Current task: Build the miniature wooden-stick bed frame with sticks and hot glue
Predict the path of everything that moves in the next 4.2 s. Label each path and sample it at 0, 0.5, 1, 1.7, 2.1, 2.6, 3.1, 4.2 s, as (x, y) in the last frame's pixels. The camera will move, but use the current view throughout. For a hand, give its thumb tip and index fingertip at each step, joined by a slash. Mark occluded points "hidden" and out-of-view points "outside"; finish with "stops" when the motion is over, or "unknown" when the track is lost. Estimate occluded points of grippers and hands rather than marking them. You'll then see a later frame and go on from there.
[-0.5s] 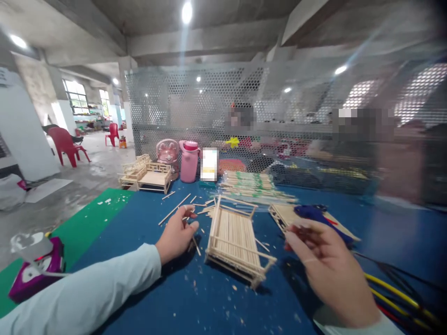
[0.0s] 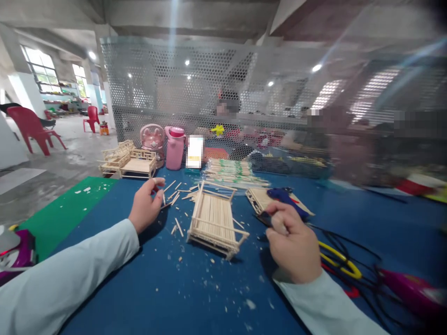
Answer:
left hand: (198, 191)/(200, 184) outside (276, 315)/outside (276, 295)/(266, 314) (269, 297)/(262, 265) (264, 306)/(269, 304) (272, 329)/(267, 274) (270, 290)/(256, 301)
right hand: (299, 226)/(311, 232) (277, 315)/(267, 275) (317, 334)/(302, 274) (304, 317)/(297, 272) (272, 292)/(274, 302) (307, 286)/(320, 328) (240, 333)/(239, 313) (271, 299)/outside

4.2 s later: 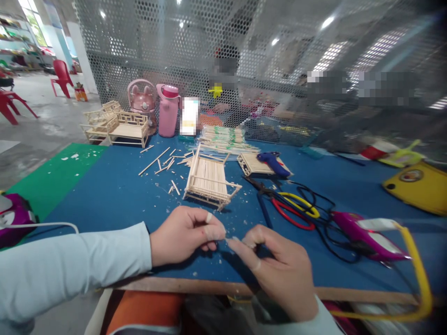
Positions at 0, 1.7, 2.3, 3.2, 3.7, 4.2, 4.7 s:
unfinished wooden-stick bed frame: (209, 180) (209, 180) (211, 179) (211, 176) (215, 172) stops
short wooden stick: hidden hidden hidden (175, 164) (212, 203) (219, 209) (213, 201)
left hand: (263, 229)/(250, 238) (259, 232)/(250, 254) (197, 159)/(196, 153) (208, 165)/(208, 165) (246, 207)/(240, 188) (241, 206)/(230, 179) (228, 185)/(234, 182)

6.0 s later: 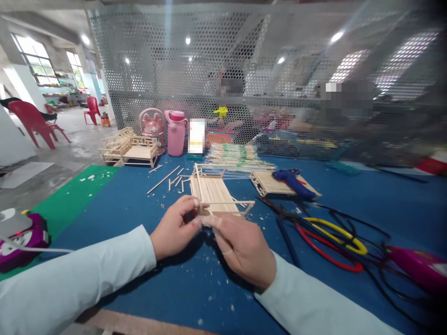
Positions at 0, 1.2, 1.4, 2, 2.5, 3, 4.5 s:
finished miniature bed with decorated rails: (140, 151) (140, 151) (143, 147) (156, 156) (158, 158) stops
short wooden stick: (211, 217) (212, 232) (209, 233) (210, 238) (210, 237) (210, 240) (206, 224)
left hand: (235, 217)/(242, 213) (206, 195)/(214, 180) (190, 159)/(184, 152) (190, 154)/(191, 160) (190, 167)/(190, 168) (189, 160)/(187, 163) (184, 157)/(184, 162)
right hand: (247, 229)/(231, 224) (249, 250)/(235, 243) (248, 251)/(234, 245) (250, 255)/(234, 249) (250, 254)/(234, 249) (249, 254)/(232, 251) (249, 236)/(231, 231)

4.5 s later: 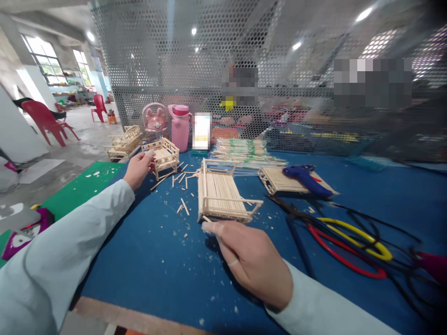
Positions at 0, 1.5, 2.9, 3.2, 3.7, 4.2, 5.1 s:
finished miniature bed with decorated rails: (161, 156) (160, 156) (153, 149) stops
short wooden stick: (208, 221) (197, 237) (197, 241) (203, 227) (211, 212) (217, 215) (211, 221)
left hand: (187, 154)/(187, 159) (187, 158)/(184, 156) (185, 151)/(187, 153) (212, 167)/(214, 174) (233, 211)/(237, 202) (236, 210)/(240, 202) (239, 209)/(244, 206)
right hand: (252, 235)/(234, 230) (245, 249)/(224, 238) (239, 243)/(231, 242) (247, 234)/(239, 233) (249, 222)/(244, 224) (248, 222)/(247, 224) (244, 231)/(237, 222)

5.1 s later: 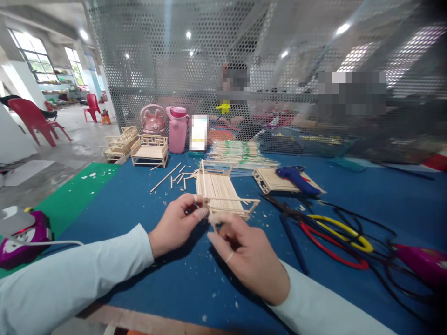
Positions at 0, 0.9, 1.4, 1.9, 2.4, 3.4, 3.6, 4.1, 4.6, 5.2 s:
finished miniature bed with decorated rails: (150, 150) (152, 149) (152, 150) (178, 185) (184, 193) (182, 189) (181, 188) (182, 189) (181, 187) (178, 179)
short wooden stick: (212, 221) (213, 224) (220, 227) (227, 227) (230, 229) (228, 228) (227, 227) (223, 225) (220, 222) (215, 223)
left hand: (239, 209)/(243, 206) (185, 153)/(181, 147) (187, 161)/(189, 166) (197, 187)/(202, 186) (207, 190)/(209, 189) (194, 175)/(198, 185) (195, 175)/(199, 184) (194, 176)/(198, 182) (188, 172)/(199, 179) (202, 181)/(202, 177)
right hand: (244, 231)/(237, 222) (242, 241)/(237, 238) (252, 242)/(244, 240) (248, 238)/(243, 234) (247, 236)/(242, 236) (245, 235)/(240, 235) (245, 237)/(240, 236) (246, 233)/(240, 240) (244, 230)/(237, 234) (243, 235)/(236, 238)

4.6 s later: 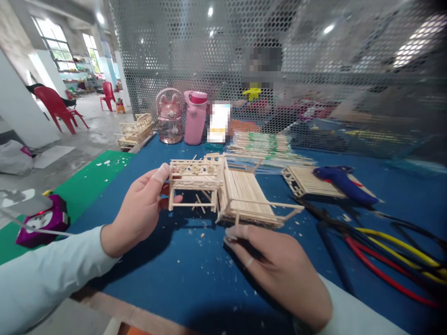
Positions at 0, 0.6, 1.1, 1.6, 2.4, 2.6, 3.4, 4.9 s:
finished miniature bed with decorated rails: (196, 181) (193, 172) (174, 154) (162, 143) stops
short wooden stick: (237, 222) (231, 222) (224, 213) (224, 213) (226, 207) (226, 213) (227, 232) (232, 241)
left hand: (205, 164)/(215, 173) (220, 175)/(219, 171) unknown
right hand: (266, 235)/(256, 238) (264, 240)/(256, 242) (259, 236)/(253, 235) (257, 241)/(251, 236) (271, 230)/(259, 231) (273, 232)/(267, 229) (364, 238)/(376, 258) (282, 246)/(268, 245)

